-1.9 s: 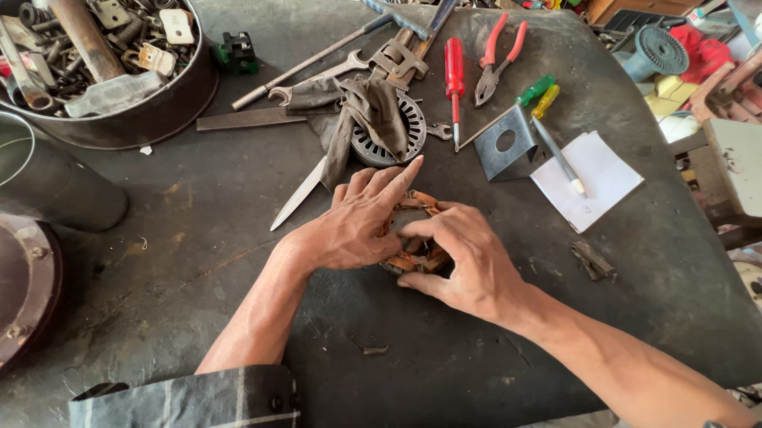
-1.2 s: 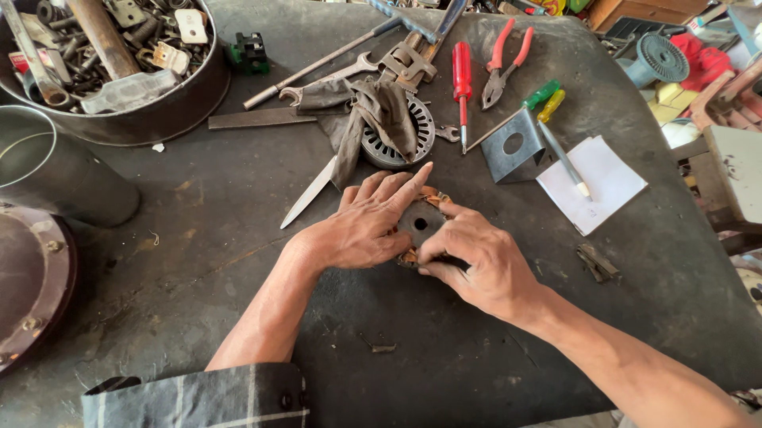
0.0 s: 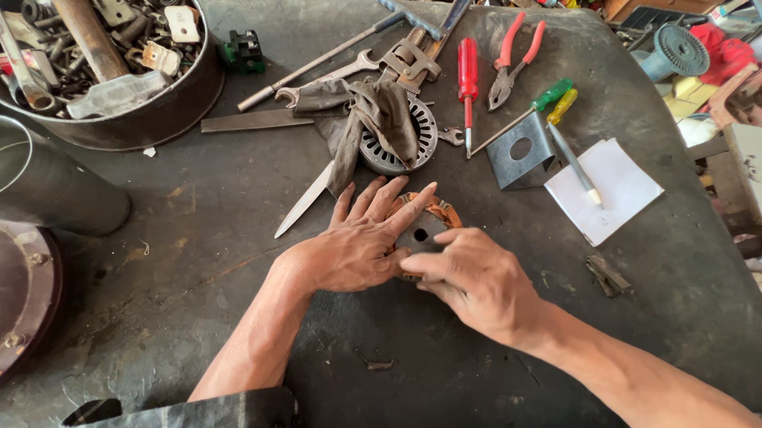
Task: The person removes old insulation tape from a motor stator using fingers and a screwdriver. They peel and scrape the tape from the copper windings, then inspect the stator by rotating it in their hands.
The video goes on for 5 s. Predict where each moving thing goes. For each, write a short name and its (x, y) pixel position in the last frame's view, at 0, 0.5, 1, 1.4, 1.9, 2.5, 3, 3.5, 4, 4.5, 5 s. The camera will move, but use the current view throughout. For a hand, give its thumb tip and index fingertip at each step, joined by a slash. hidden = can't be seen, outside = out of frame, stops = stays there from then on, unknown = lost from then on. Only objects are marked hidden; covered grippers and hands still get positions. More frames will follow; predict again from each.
left hand: (403, 256)/(432, 186) (402, 253)/(431, 187) (400, 250)/(426, 186) (402, 253)/(429, 187) (399, 247)/(424, 183) (398, 244)/(421, 184) (420, 245)/(418, 178) (423, 256)/(421, 176) (426, 292)/(440, 165) (416, 296)/(437, 159) (419, 301)/(443, 164)
right hand: (417, 289)/(411, 261) (428, 288)/(421, 238) (423, 295)/(416, 233) (419, 289)/(403, 247) (422, 287)/(415, 228) (420, 291)/(416, 220) (471, 238)/(463, 203) (459, 241)/(452, 208) (468, 224)/(461, 197) (464, 254)/(452, 232) (463, 255)/(462, 234)

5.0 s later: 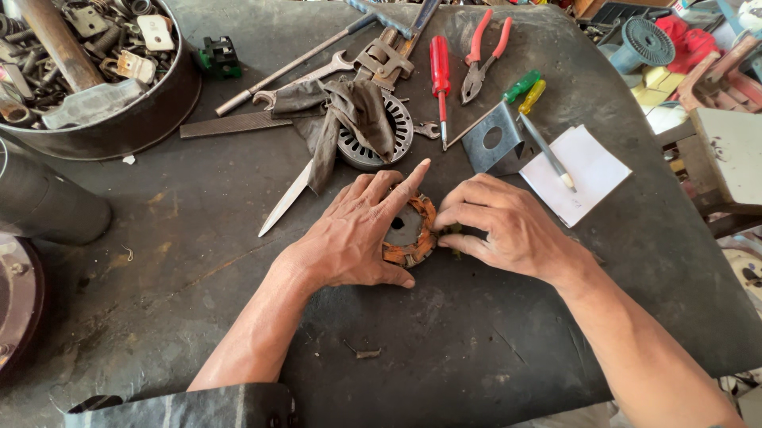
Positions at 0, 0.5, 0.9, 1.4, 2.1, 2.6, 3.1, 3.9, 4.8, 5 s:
left hand: (407, 294)/(422, 158) (398, 284)/(422, 157) (404, 296)/(420, 158) (400, 292)/(418, 158) (400, 294)/(417, 159) (399, 293)/(418, 157) (400, 295)/(421, 162) (382, 289)/(412, 161) (376, 286)/(397, 160) (377, 286)/(399, 160)
right hand: (447, 246)/(444, 226) (445, 253)/(447, 241) (441, 254)/(438, 242) (440, 241)/(430, 227) (435, 263)/(434, 246) (434, 247)/(429, 237) (441, 248)/(445, 247) (447, 240)/(433, 222) (438, 231)/(441, 225) (439, 224)/(443, 218)

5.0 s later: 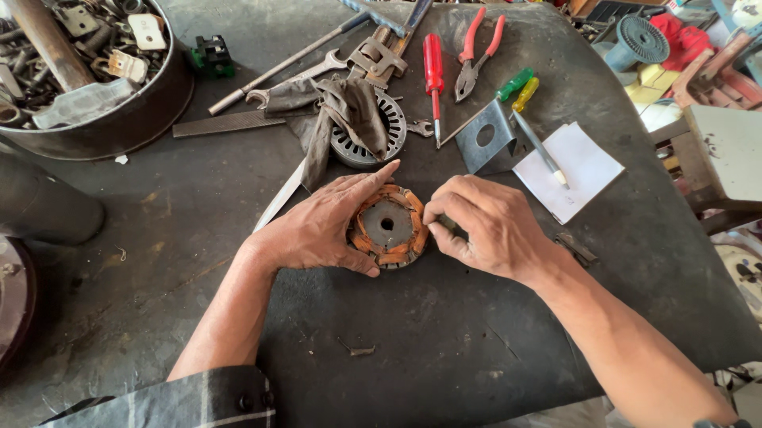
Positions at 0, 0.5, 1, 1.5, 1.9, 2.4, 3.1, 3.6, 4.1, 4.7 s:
motor stator with copper windings: (388, 227) (389, 226) (394, 220) (397, 210) (399, 213) stops
left hand: (372, 284)/(393, 158) (374, 280)/(397, 157) (386, 273)/(401, 140) (397, 264)/(398, 126) (387, 206)/(397, 128) (390, 203)/(396, 130) (396, 207)/(400, 133) stops
right hand: (434, 222)/(437, 216) (447, 197)/(447, 189) (432, 253)/(420, 165) (434, 241)/(430, 154) (445, 234)/(434, 191) (445, 235)/(428, 223) (445, 240)/(439, 230) (444, 244)/(444, 227) (440, 238)/(437, 226) (441, 232)/(449, 218)

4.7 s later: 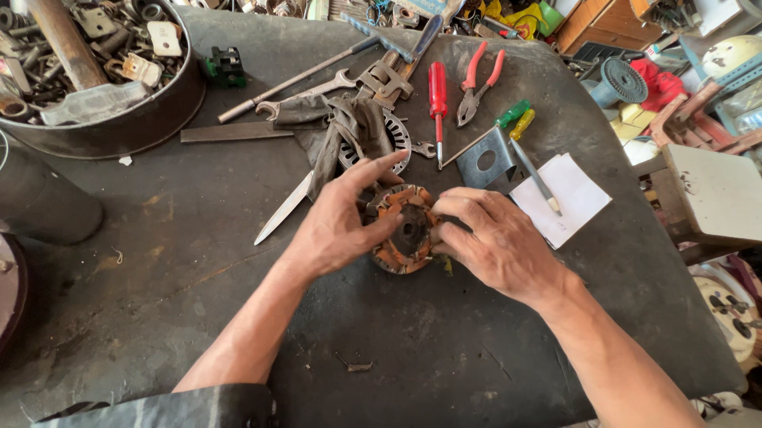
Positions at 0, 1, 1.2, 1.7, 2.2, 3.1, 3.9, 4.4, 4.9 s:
left hand: (398, 220)/(405, 150) (382, 216)/(397, 159) (383, 215)/(396, 159) (385, 218)/(398, 157) (383, 220)/(395, 162) (381, 213)/(395, 150) (379, 203)/(372, 150) (379, 199)/(375, 159) (378, 200)/(376, 160)
right hand: (437, 250)/(446, 237) (432, 248)/(425, 235) (440, 247)/(441, 236) (432, 262)/(433, 243) (440, 255)/(443, 243) (435, 257)/(439, 245) (430, 272)/(433, 247) (423, 268)/(429, 244) (422, 262)/(425, 234)

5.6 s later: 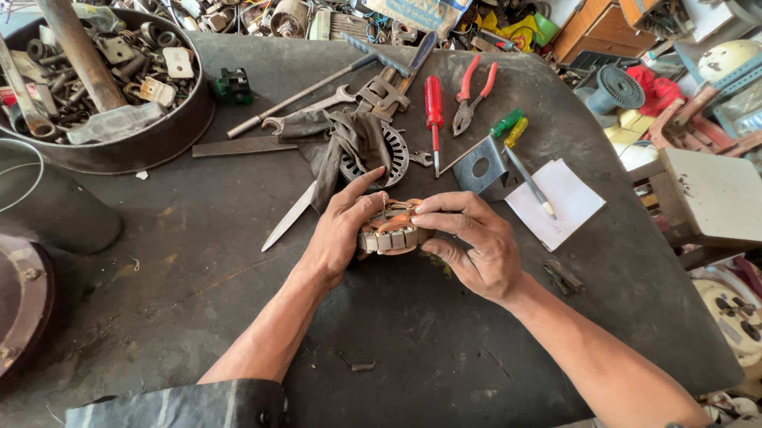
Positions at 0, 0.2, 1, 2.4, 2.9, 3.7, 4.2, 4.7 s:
motor stator with copper windings: (393, 228) (394, 228) (400, 231) (386, 218) (389, 222) (393, 249) (392, 265) (403, 251)
left hand: (381, 199)/(384, 174) (379, 191)/(388, 168) (401, 203)/(405, 184) (370, 179)/(396, 182) (381, 190)/(405, 182) (391, 202)/(411, 188) (387, 199)/(413, 188) (400, 225)/(407, 183)
right hand: (421, 247)/(418, 218) (421, 246)/(419, 214) (422, 249)/(423, 217) (403, 228)/(395, 200) (410, 235)/(406, 203) (413, 285)/(414, 220) (427, 311)/(410, 262) (448, 268)/(432, 247)

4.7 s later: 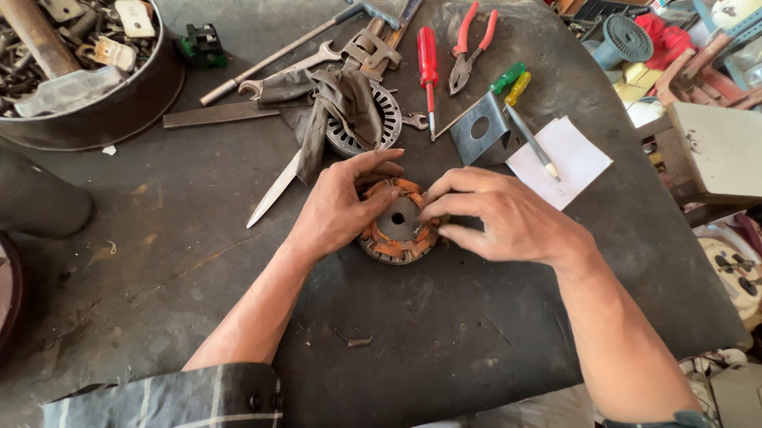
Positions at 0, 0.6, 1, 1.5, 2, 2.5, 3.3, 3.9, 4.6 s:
yellow-handled screwdriver: (513, 96) (513, 96) (513, 96) (516, 85) (525, 103) (562, 80) (447, 191) (469, 209) (472, 204)
white paper sheets: (560, 164) (560, 164) (560, 164) (560, 164) (560, 172) (581, 162) stops
left hand: (395, 195)/(401, 149) (383, 193)/(395, 153) (375, 202)/(392, 153) (375, 198)/(390, 151) (369, 201)/(389, 152) (393, 206)/(400, 154) (384, 190)/(393, 147) stops
right hand: (446, 237)/(429, 216) (427, 241)/(426, 227) (455, 186)/(453, 178) (501, 97)/(504, 84) (517, 111)/(525, 103) (559, 88)/(569, 65) (450, 206)/(431, 185) (465, 230)/(445, 209) (469, 226)/(451, 209)

